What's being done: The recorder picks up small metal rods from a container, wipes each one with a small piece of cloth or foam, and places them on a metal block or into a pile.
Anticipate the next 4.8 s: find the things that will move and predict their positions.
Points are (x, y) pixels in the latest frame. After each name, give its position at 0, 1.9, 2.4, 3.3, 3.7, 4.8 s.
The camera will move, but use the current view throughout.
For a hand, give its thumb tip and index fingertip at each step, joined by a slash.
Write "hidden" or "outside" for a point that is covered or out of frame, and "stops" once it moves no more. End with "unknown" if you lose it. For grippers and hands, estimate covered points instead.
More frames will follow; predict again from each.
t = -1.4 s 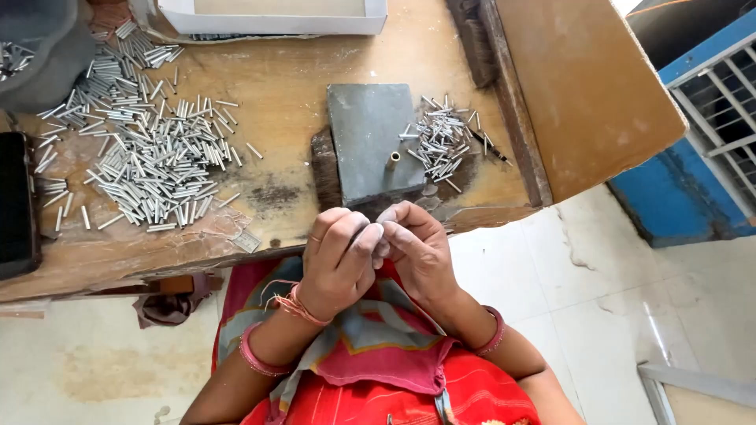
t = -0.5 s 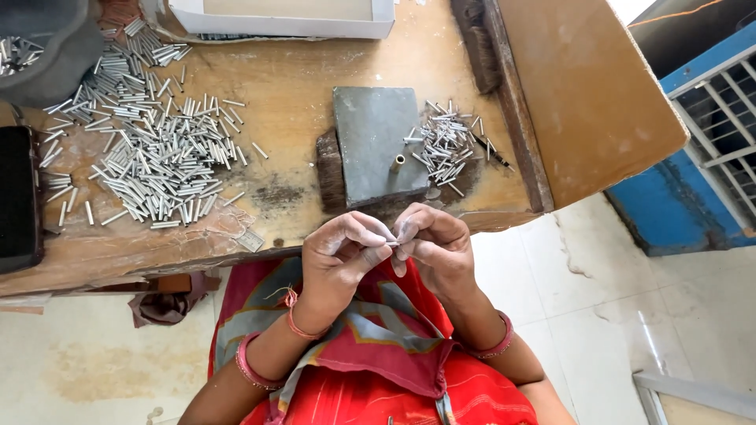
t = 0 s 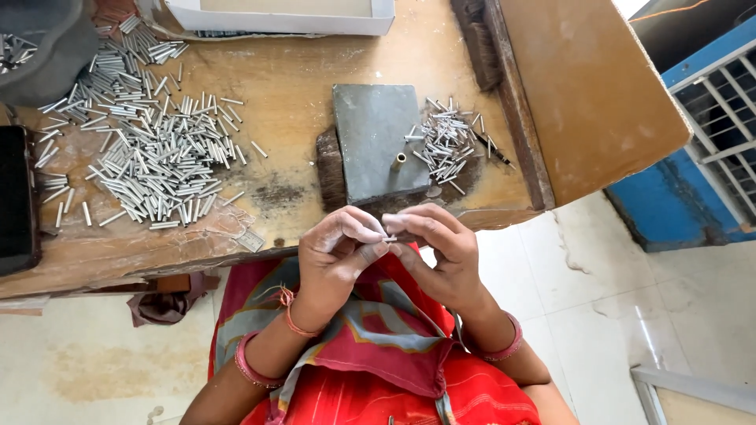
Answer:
small silver metal rod: (389, 240) hidden hidden (410, 205) hidden hidden

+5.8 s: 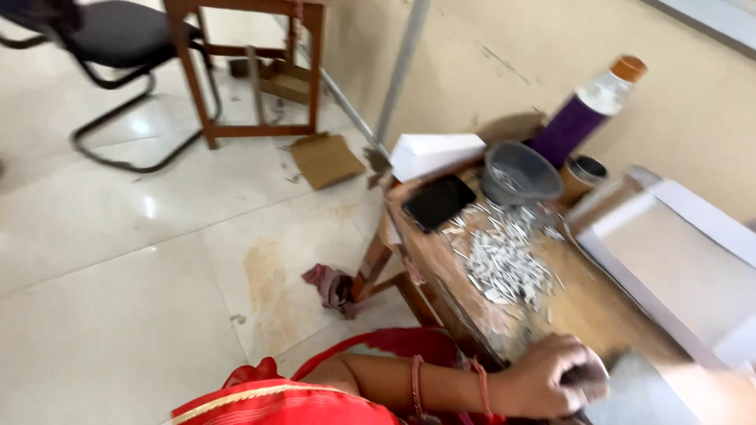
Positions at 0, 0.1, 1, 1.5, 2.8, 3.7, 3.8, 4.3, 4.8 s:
left hand: (600, 396)/(596, 382) (592, 371)/(600, 366) outside outside outside outside outside (608, 416)/(616, 418) outside
right hand: (573, 407)/(572, 407) (539, 421)/(545, 415) outside outside outside outside outside outside outside

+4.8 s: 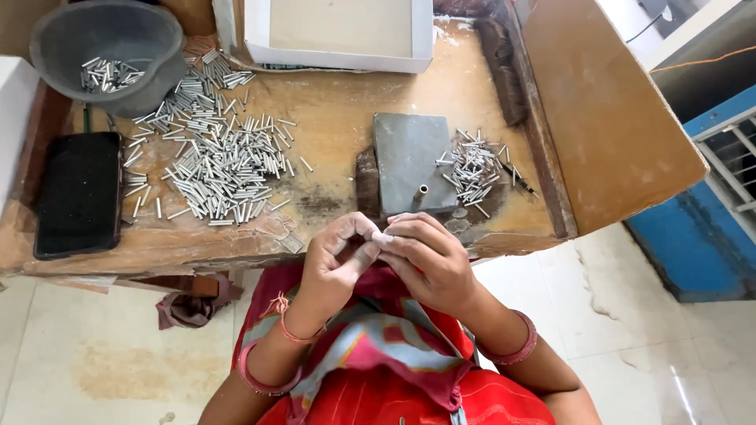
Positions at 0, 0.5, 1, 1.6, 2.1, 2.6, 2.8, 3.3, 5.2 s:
small silver metal rod: (280, 204) (280, 204) hidden hidden hidden (423, 253) (423, 254) (425, 252) hidden
left hand: (376, 242)/(374, 242) (365, 224)/(367, 204) (280, 204)/(281, 196) (416, 239)/(419, 228) (415, 257)/(424, 249) (416, 257)/(405, 253) (417, 258)/(406, 255) (419, 257)/(409, 254) (405, 211)/(408, 189)
right hand: (384, 253)/(381, 237) (436, 237)/(435, 230) (437, 236)/(436, 231) (432, 235)/(425, 234) (438, 261)/(427, 249) (440, 259)/(439, 253) (440, 259)/(437, 253) (435, 263)/(438, 239) unknown

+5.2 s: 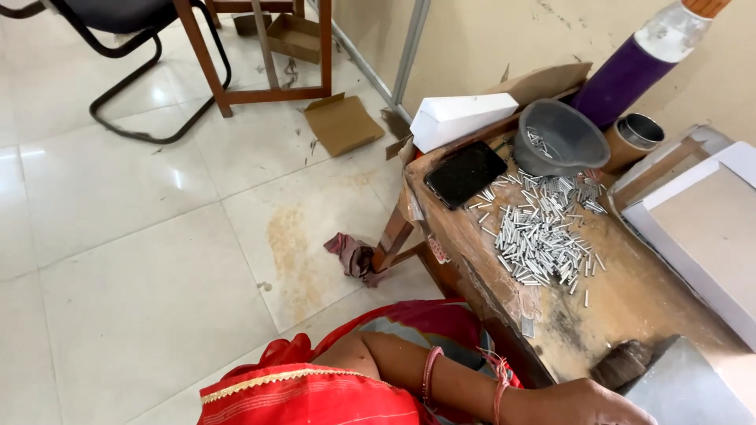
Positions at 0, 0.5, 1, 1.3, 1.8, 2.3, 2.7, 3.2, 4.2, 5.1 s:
left hand: outside outside/(597, 422) outside outside (671, 418)/(664, 411) (629, 364)/(634, 352) (630, 311)/(640, 324) (633, 314)/(647, 334) (593, 359)/(610, 354) (583, 372)/(601, 368)

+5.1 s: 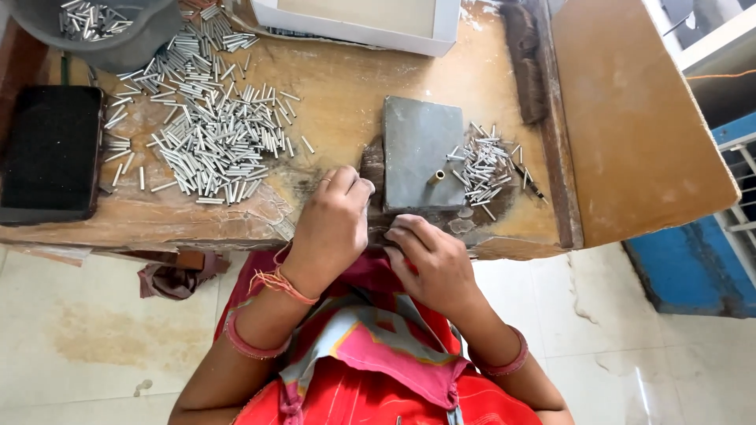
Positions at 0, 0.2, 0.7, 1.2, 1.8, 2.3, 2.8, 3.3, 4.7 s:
small silver metal rod: (307, 144) (307, 144) (307, 144) (307, 144) hidden hidden (433, 242) (440, 254) (441, 251)
left hand: (366, 206)/(372, 190) (367, 198)/(372, 188) (399, 241)/(411, 228) (404, 235)/(402, 239) (329, 178)/(336, 168) (419, 236)/(428, 225) (421, 259)/(434, 247) (426, 257)/(421, 254) (426, 254)/(418, 248)
right hand: (391, 248)/(392, 235) (394, 246)/(394, 237) (415, 242)/(410, 236) (412, 245)/(416, 232) (416, 230)/(421, 227) (441, 229)/(432, 229) (443, 261)/(439, 247) (448, 256)/(449, 252) (449, 263)/(453, 242)

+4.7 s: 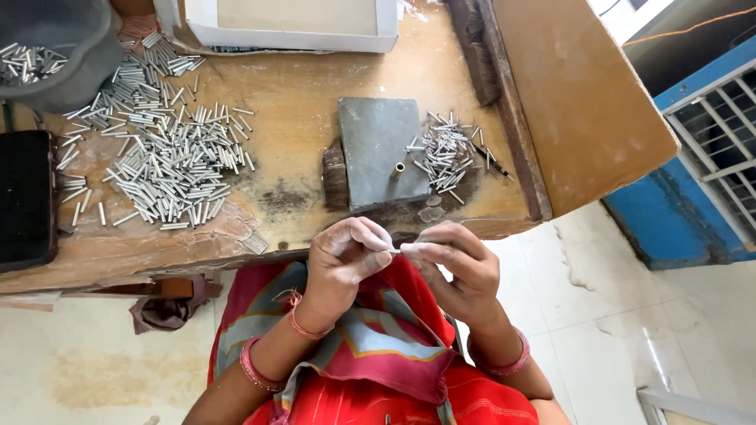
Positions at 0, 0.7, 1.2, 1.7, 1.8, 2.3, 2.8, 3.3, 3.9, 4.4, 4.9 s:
small silver metal rod: (395, 251) hidden hidden hidden hidden (332, 186) hidden hidden hidden hidden hidden
left hand: (389, 257)/(379, 251) (423, 273)/(413, 279) unknown
right hand: (410, 262)/(410, 241) (433, 267)/(435, 262) unknown

